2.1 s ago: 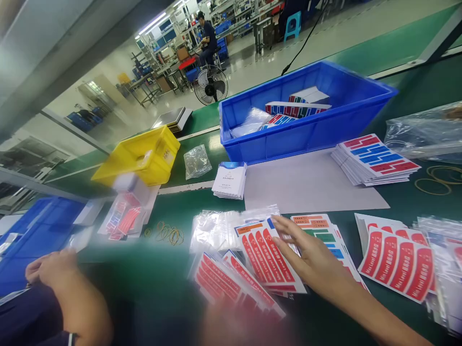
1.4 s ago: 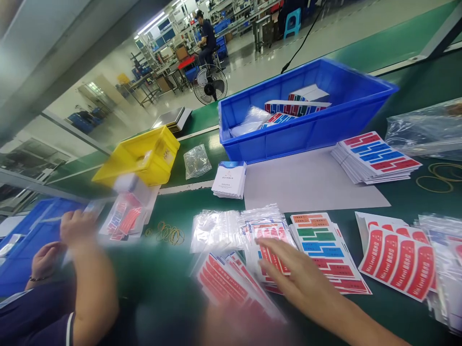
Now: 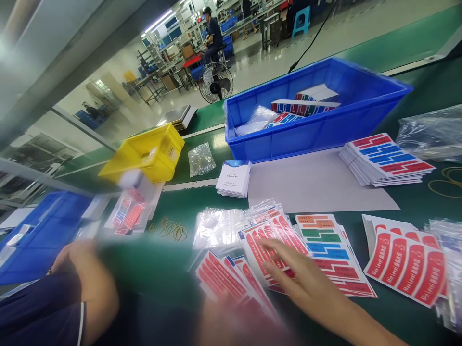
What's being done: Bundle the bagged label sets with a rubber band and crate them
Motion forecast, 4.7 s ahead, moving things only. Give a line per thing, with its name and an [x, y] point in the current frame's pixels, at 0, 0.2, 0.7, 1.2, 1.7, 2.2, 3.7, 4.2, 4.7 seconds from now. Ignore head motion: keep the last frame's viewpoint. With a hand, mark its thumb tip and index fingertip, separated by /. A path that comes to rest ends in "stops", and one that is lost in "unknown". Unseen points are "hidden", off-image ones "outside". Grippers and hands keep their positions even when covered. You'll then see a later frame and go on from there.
stack of bagged label sets: [232, 286] [239, 287] [238, 288] [264, 261] [269, 269] [256, 270] [260, 313] [273, 313] [265, 299]
left hand: [223, 288]/[217, 268] [222, 289]/[213, 268] [219, 292]/[212, 268] [240, 259]/[233, 247] [265, 270]/[249, 249] [255, 273]/[241, 257] unknown
right hand: [263, 258]/[255, 244] [262, 261]/[271, 284] [259, 267]/[268, 289] [278, 225]/[289, 212] [257, 250]/[276, 230] [246, 254]/[262, 235] [262, 338]/[280, 254] outside/[275, 256] outside/[272, 265]

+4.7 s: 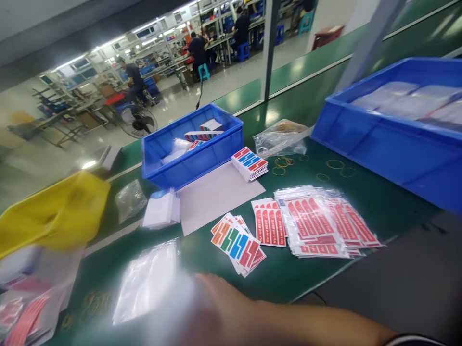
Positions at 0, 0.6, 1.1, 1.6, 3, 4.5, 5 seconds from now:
stack of bagged label sets: [184, 312] [325, 244] [345, 235] [350, 231] [352, 237] [347, 238] [369, 256]
right hand: outside/[193, 274] [373, 195]/[364, 210] [347, 191]/[332, 201] [349, 195]/[330, 195] [345, 209]/[338, 203] [344, 220]/[340, 225] [361, 232]/[358, 240]

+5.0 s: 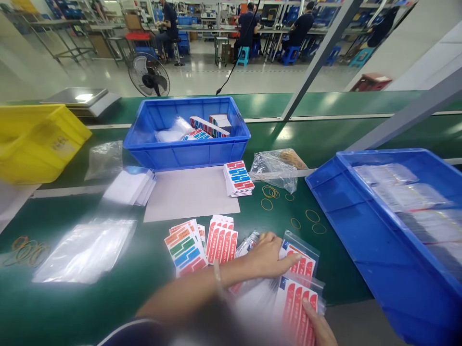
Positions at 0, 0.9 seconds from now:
left hand: [301, 258]/[280, 250] [271, 300]/[252, 249]
right hand: [297, 290]/[292, 288] [289, 292]/[285, 280]

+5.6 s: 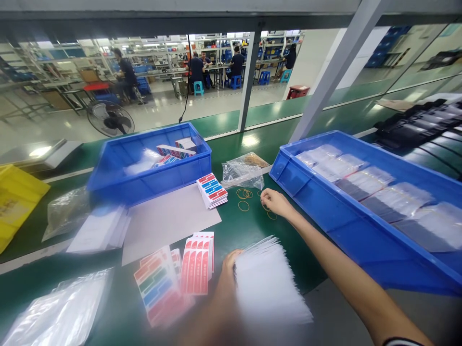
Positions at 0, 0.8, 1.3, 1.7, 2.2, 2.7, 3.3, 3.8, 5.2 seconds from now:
stack of bagged label sets: [269, 286] [271, 282] [268, 279] [266, 274] [266, 275] [263, 280] [250, 273] [248, 270] [268, 281]
yellow rubber band: [243, 206] [253, 202] [272, 218] [287, 220] [282, 218] [283, 269] [276, 274] [283, 265] [257, 248]
left hand: [249, 284]/[241, 253] [255, 292]/[244, 254] [259, 296]/[241, 251] [262, 304]/[239, 248] [263, 308]/[237, 249] [261, 304]/[236, 247] [270, 337]/[294, 324] [278, 311]/[279, 302] [254, 290]/[247, 252]
right hand: [259, 200]/[260, 197] [253, 196]/[251, 194] [279, 218]/[275, 205] [292, 215]/[296, 215] [277, 232]/[271, 223] [297, 333]/[246, 244] [269, 280]/[249, 250] [265, 270]/[244, 250] [287, 284]/[284, 256]

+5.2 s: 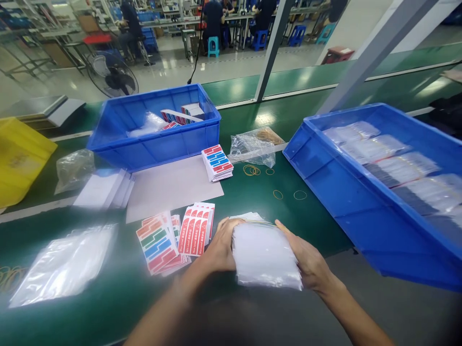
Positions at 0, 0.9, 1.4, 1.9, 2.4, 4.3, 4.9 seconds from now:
stack of bagged label sets: [265, 254] [262, 248] [264, 256] [277, 254] [294, 244] [284, 243] [292, 245]
yellow rubber band: [258, 223] [259, 212] [268, 222] [277, 233] [287, 244] [284, 242] [289, 242]
yellow rubber band: [251, 170] [251, 170] [251, 170] [251, 170] [251, 170] [283, 271] [290, 229]
left hand: [250, 259]/[247, 225] [258, 279]/[228, 212] unknown
right hand: [283, 259]/[287, 233] [319, 245]/[275, 206] [324, 267]/[289, 217] unknown

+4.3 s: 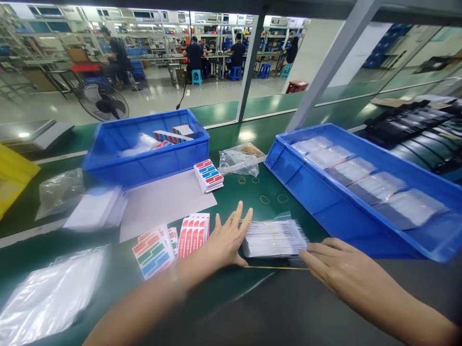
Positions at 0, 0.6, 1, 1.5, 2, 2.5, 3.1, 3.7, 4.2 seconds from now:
stack of bagged label sets: [273, 238] [280, 241] [277, 236] [272, 232] [276, 232] [269, 232] [269, 227] [272, 230] [271, 231]
yellow rubber band: [273, 237] [278, 239] [274, 234] [272, 230] [270, 226] [268, 222] [271, 226] stops
yellow rubber band: [276, 267] [279, 229] [273, 224] hidden hidden hidden [269, 219] stops
left hand: [244, 270]/[253, 213] [253, 268]/[264, 229] [257, 262]/[248, 216] [260, 259]/[240, 211] [261, 257]/[242, 214] [257, 223]/[257, 227] [258, 246]/[245, 211] [258, 254]/[244, 215] [258, 251]/[246, 218]
right hand: [315, 260]/[311, 271] [291, 210]/[283, 201] [314, 224]/[289, 210] [267, 246]/[268, 209] [251, 239]/[246, 214] [275, 226]/[275, 234] [284, 218]/[284, 209] [297, 195]/[270, 196] [302, 208]/[288, 209]

